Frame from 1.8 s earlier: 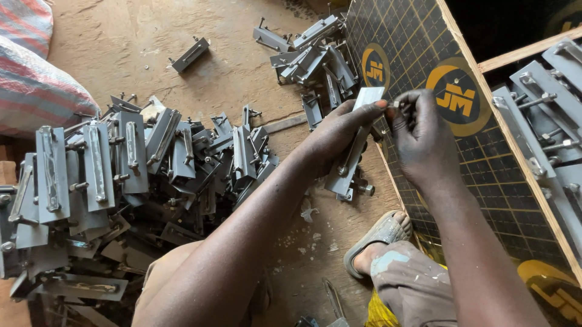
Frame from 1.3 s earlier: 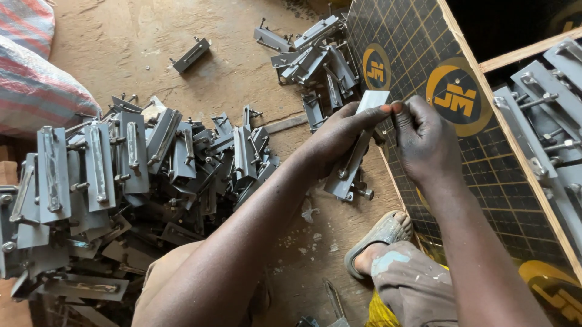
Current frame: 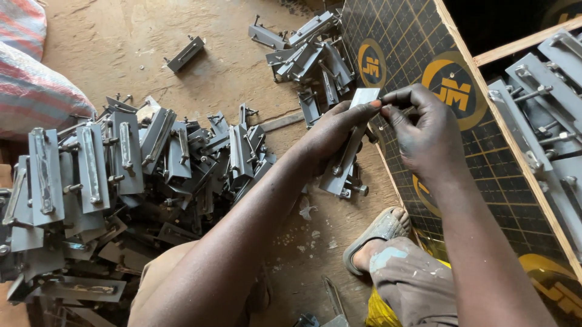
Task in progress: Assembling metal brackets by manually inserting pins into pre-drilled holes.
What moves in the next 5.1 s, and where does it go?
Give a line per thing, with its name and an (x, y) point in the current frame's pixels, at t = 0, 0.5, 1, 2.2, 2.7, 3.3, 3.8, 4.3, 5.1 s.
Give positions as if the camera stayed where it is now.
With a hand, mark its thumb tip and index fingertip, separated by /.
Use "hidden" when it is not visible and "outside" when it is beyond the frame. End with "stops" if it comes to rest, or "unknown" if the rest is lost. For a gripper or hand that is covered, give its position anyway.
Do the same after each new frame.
left hand: (375, 106)/(367, 104) (376, 107)/(365, 104) (372, 106)/(361, 105) (385, 104)/(373, 110) (387, 106)/(372, 113) (390, 111)/(374, 117) (389, 109)/(374, 114) (378, 106)/(365, 110) (389, 109)/(373, 110)
right hand: (384, 99)/(385, 98) (387, 98)/(387, 105) (390, 95)/(391, 118) (387, 111)/(386, 106) (389, 114)/(387, 115) (399, 101)/(395, 126) (389, 111)/(387, 121) (385, 105)/(385, 121) (388, 107)/(384, 102)

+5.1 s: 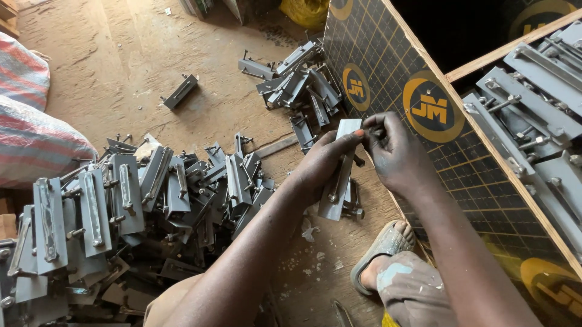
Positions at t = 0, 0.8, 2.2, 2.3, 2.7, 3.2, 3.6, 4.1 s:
grey metal angle bracket with bolts: (340, 170) (338, 171) (306, 149) stops
small steel hex nut: hidden hidden (361, 138) (360, 138) (346, 146) (343, 148) stops
left hand: (370, 134)/(358, 134) (368, 134)/(360, 136) (281, 106)/(306, 121) (281, 108)/(307, 122) (280, 113)/(311, 124) (275, 118)/(312, 125) (276, 118)/(313, 124) (279, 114)/(310, 123)
right hand: (369, 132)/(365, 127) (369, 135)/(367, 147) (361, 144)/(355, 130) (360, 141)/(355, 129) (350, 139)/(351, 137) (345, 148)/(352, 149) (341, 146)/(345, 142) (345, 149)/(342, 144)

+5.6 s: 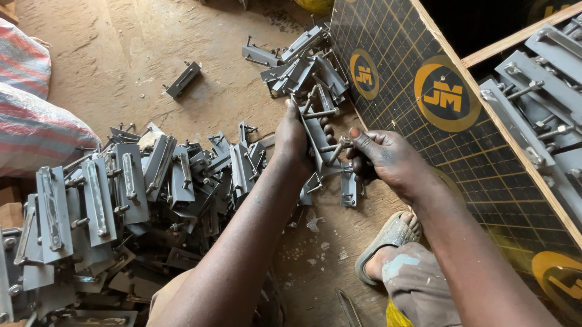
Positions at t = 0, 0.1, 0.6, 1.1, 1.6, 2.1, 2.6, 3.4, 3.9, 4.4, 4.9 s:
right hand: (352, 129)/(348, 151) (355, 126)/(349, 149) (347, 138)/(346, 139) (348, 133)/(348, 156) (346, 138)/(345, 143) (347, 141)/(347, 144) (353, 130)/(351, 156) (356, 128)/(353, 151) (343, 142)/(342, 150) (349, 131)/(351, 154) (351, 132)/(349, 146)

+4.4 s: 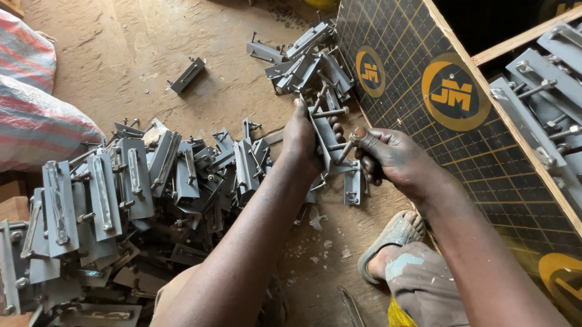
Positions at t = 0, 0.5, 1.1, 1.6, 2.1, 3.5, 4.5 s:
grey metal angle bracket with bolts: (325, 137) (325, 137) (327, 138) (331, 141) (340, 140) (348, 147) (346, 146)
small steel hex nut: (357, 142) (358, 143) (365, 147) (368, 156) hidden hidden hidden
left hand: (299, 101)/(328, 113) (297, 100)/(327, 113) (302, 102)/(330, 115) (311, 103)/(334, 119) (322, 103)/(345, 120) (332, 95)/(360, 121) (332, 98)/(353, 119)
right hand: (357, 129)/(358, 152) (358, 129)/(356, 144) (387, 155)/(373, 130) (372, 163)/(367, 159) (381, 131)/(376, 110) (391, 104)/(383, 138) (375, 119)/(379, 132)

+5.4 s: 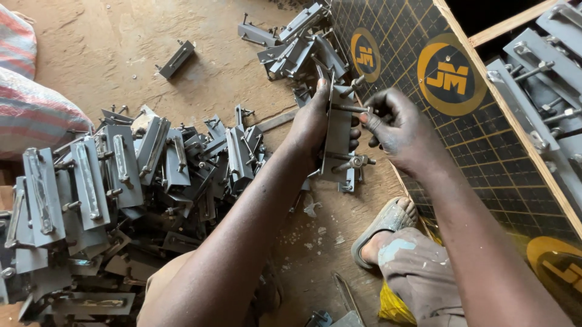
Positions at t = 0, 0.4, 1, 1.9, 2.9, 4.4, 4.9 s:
grey metal angle bracket with bolts: (337, 131) (336, 133) (338, 133) (339, 134) (338, 135) (338, 134) (322, 129)
left hand: (326, 79)/(345, 102) (324, 81)/(344, 106) (325, 85)/(343, 106) (328, 83)/(346, 107) (331, 86)/(352, 107) (328, 83)/(346, 107) (312, 78)/(324, 103)
right hand: (362, 111)/(370, 110) (364, 103)/(367, 124) (362, 107)/(368, 109) (366, 105)/(368, 124) (357, 112)/(369, 115) (367, 104)/(373, 105) (337, 119)/(347, 130)

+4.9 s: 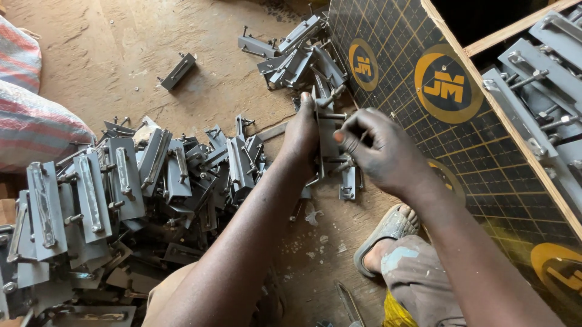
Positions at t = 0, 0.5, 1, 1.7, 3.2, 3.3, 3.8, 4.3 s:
grey metal angle bracket with bolts: (322, 138) (317, 133) (310, 132) stops
left hand: (311, 89)/(323, 112) (294, 92)/(318, 111) (278, 94)/(310, 106) (285, 99)/(317, 114) (286, 95)/(312, 111) (279, 95)/(310, 109) stops
right hand: (335, 129)/(346, 139) (326, 148)/(334, 145) (334, 145)/(328, 137) (331, 148)/(334, 142) (331, 147)/(329, 139) (332, 143)/(324, 136) (333, 145)/(326, 139) (330, 148)/(329, 138)

